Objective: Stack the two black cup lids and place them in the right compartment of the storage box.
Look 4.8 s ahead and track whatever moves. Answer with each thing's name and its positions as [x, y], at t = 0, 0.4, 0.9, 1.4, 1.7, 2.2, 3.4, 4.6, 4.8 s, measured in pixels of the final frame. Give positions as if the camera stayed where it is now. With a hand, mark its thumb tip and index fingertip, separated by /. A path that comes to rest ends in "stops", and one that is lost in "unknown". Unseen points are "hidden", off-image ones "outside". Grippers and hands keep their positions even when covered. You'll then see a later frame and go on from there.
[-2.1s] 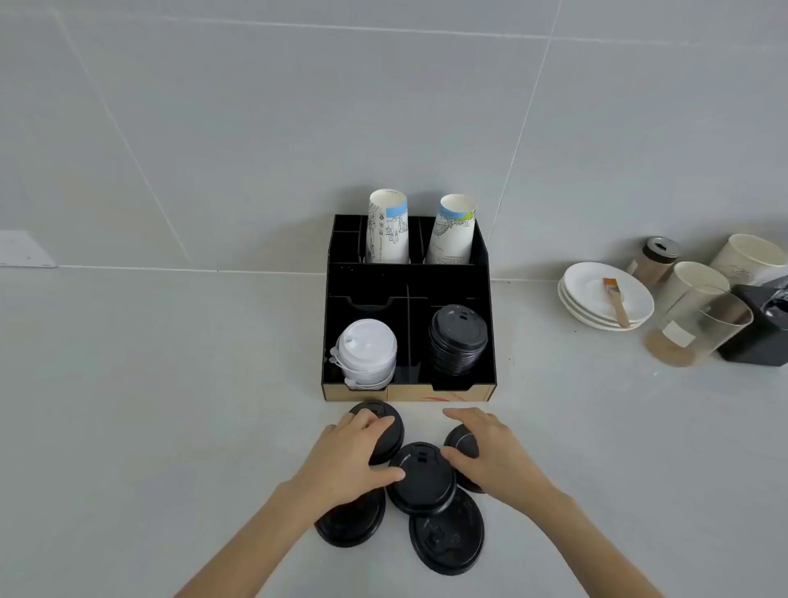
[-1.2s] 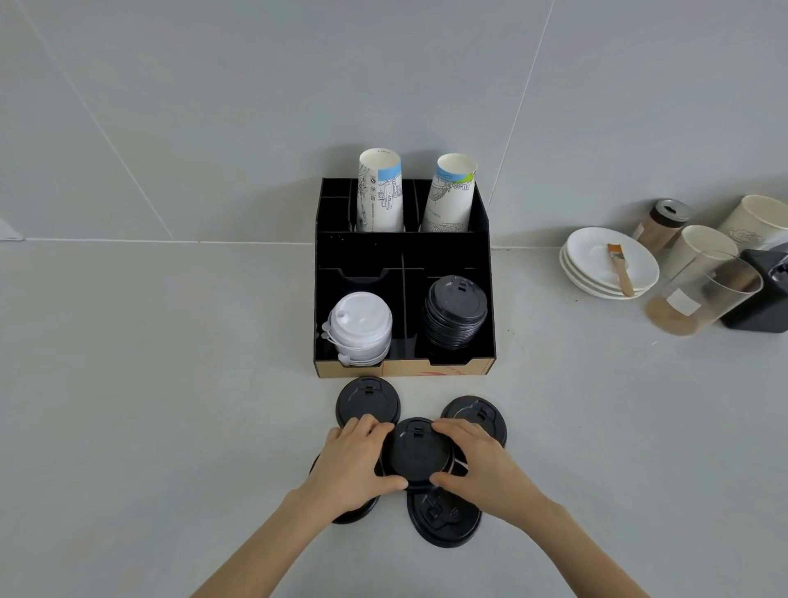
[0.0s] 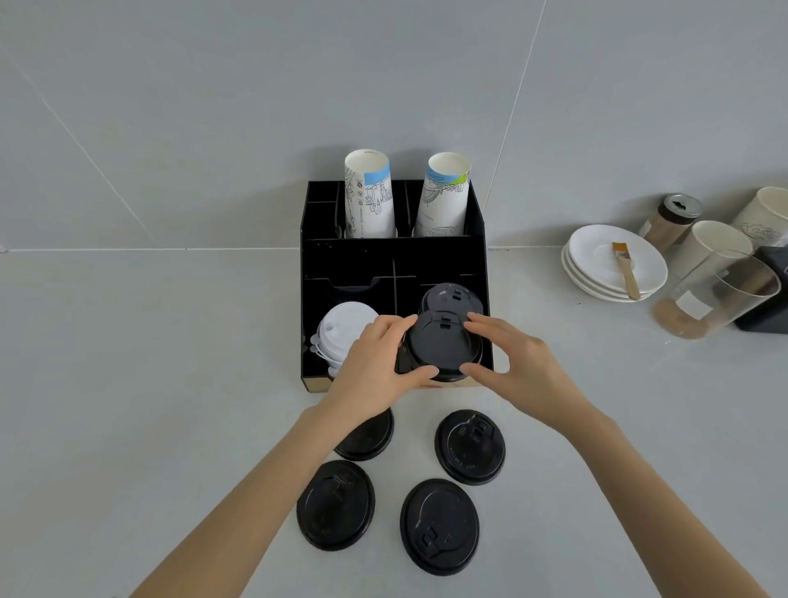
black cup lid: [442, 343] [454, 305] [453, 305] [453, 306] [453, 307] [453, 307] [453, 307] hidden hidden
black cup lid: [469, 446] [469, 446] [469, 446] [469, 446] [469, 446] [469, 446] [469, 428] [456, 301] [455, 301]
left hand: [438, 361]/[417, 304] [450, 325]/[431, 275] [447, 325]/[429, 278] [446, 325]/[430, 278] [438, 332]/[425, 287] [452, 411]/[448, 365] [464, 449]/[448, 393] [450, 321]/[433, 277] [448, 320]/[430, 278]
right hand: [462, 358]/[462, 313] [472, 322]/[471, 283] [469, 321]/[471, 283] [468, 324]/[472, 287] [476, 333]/[480, 295] [487, 427]/[494, 378] [481, 449]/[487, 394] [471, 321]/[477, 281] [468, 321]/[474, 283]

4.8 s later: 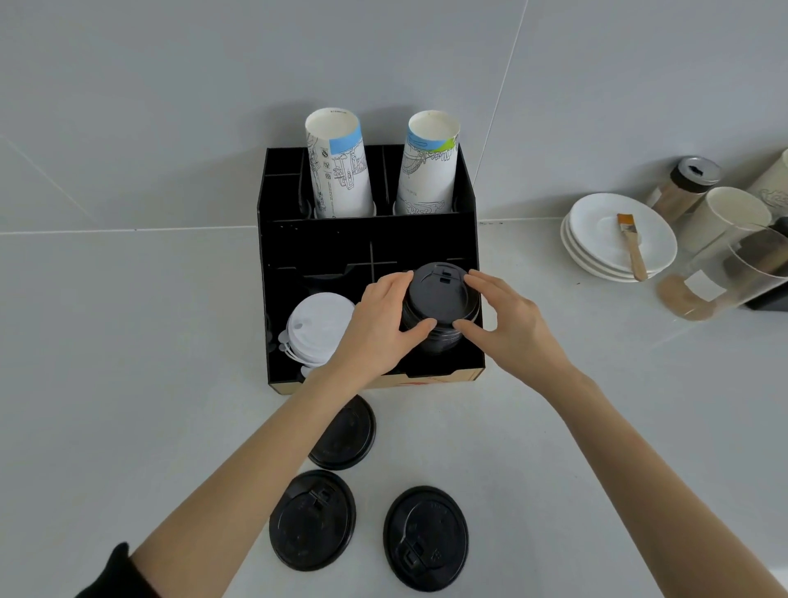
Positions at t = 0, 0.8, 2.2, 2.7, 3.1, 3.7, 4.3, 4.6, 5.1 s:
black cup lid: [343, 433] [343, 433] [336, 430] [350, 424] [375, 399] [425, 330] [437, 295] stops
left hand: [433, 316]/[413, 265] [411, 329]/[395, 279] [329, 457]/[312, 405] [344, 451]/[327, 388] [369, 429]/[348, 355] [414, 356]/[393, 290] [427, 319]/[408, 268] stops
right hand: [457, 317]/[463, 271] [452, 329]/[460, 279] [355, 448]/[355, 397] [370, 445]/[372, 388] [398, 424]/[402, 364] [448, 358]/[454, 302] [456, 321]/[464, 274] stops

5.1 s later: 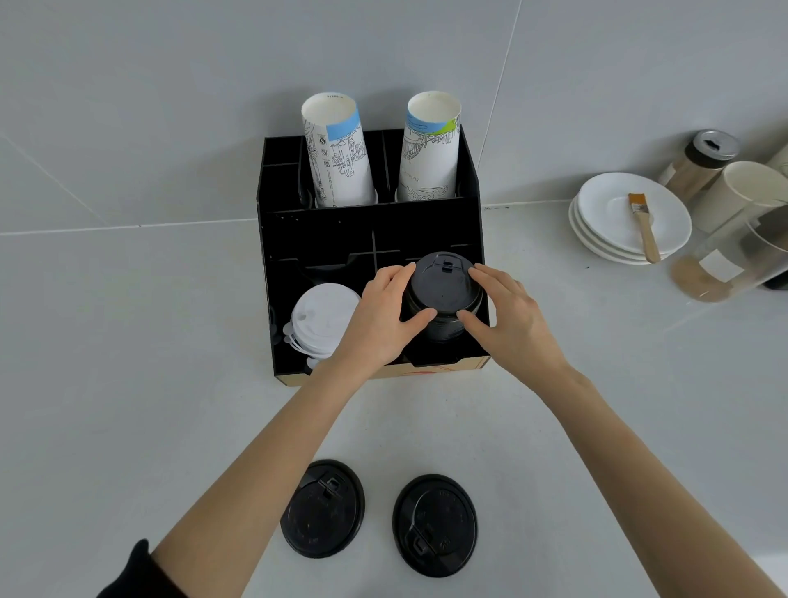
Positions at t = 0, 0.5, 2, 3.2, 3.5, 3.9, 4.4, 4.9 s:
black cup lid: [435, 525] [435, 525] [436, 524] [427, 462] [415, 445] [414, 420] [438, 340] [444, 283]
left hand: [433, 306]/[412, 257] [418, 340]/[402, 288] [442, 569]/[416, 479] [395, 481]/[396, 430] [417, 488]/[394, 404] [417, 460]/[392, 369] [431, 380]/[414, 284] [424, 304]/[412, 246]
right hand: [462, 307]/[471, 261] [467, 339]/[477, 288] [449, 524]/[440, 470] [445, 475]/[453, 429] [435, 472]/[440, 411] [434, 450]/[447, 386] [448, 380]/[466, 305] [448, 315]/[468, 268]

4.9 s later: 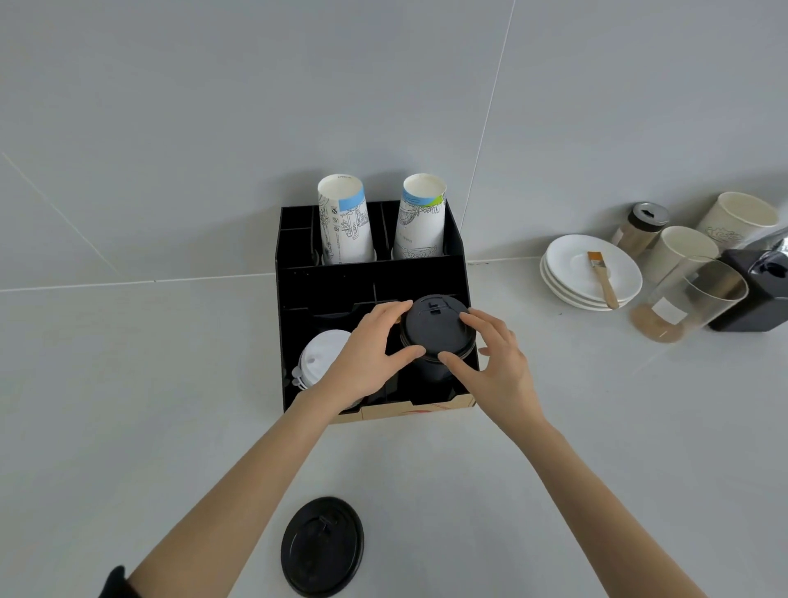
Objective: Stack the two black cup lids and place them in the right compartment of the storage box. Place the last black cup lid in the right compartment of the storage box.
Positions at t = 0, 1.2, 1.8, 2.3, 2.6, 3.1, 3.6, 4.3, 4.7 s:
black cup lid: [323, 546] [323, 546] [323, 546] [323, 546] [323, 546] [322, 545] [328, 522] [373, 446] [404, 404]
left hand: [422, 344]/[411, 295] [432, 344]/[420, 294] [424, 351]/[412, 298] [358, 412]/[349, 362] [322, 483]/[308, 430] [308, 544]/[293, 492] [317, 530]/[302, 478] [362, 477]/[343, 410] [395, 433]/[374, 373]
right hand: [443, 352]/[458, 312] [438, 353]/[456, 322] [438, 356]/[455, 320] [396, 426]/[402, 382] [361, 494]/[363, 440] [331, 574]/[346, 503] [342, 545]/[346, 478] [386, 479]/[395, 412] [418, 437]/[430, 378]

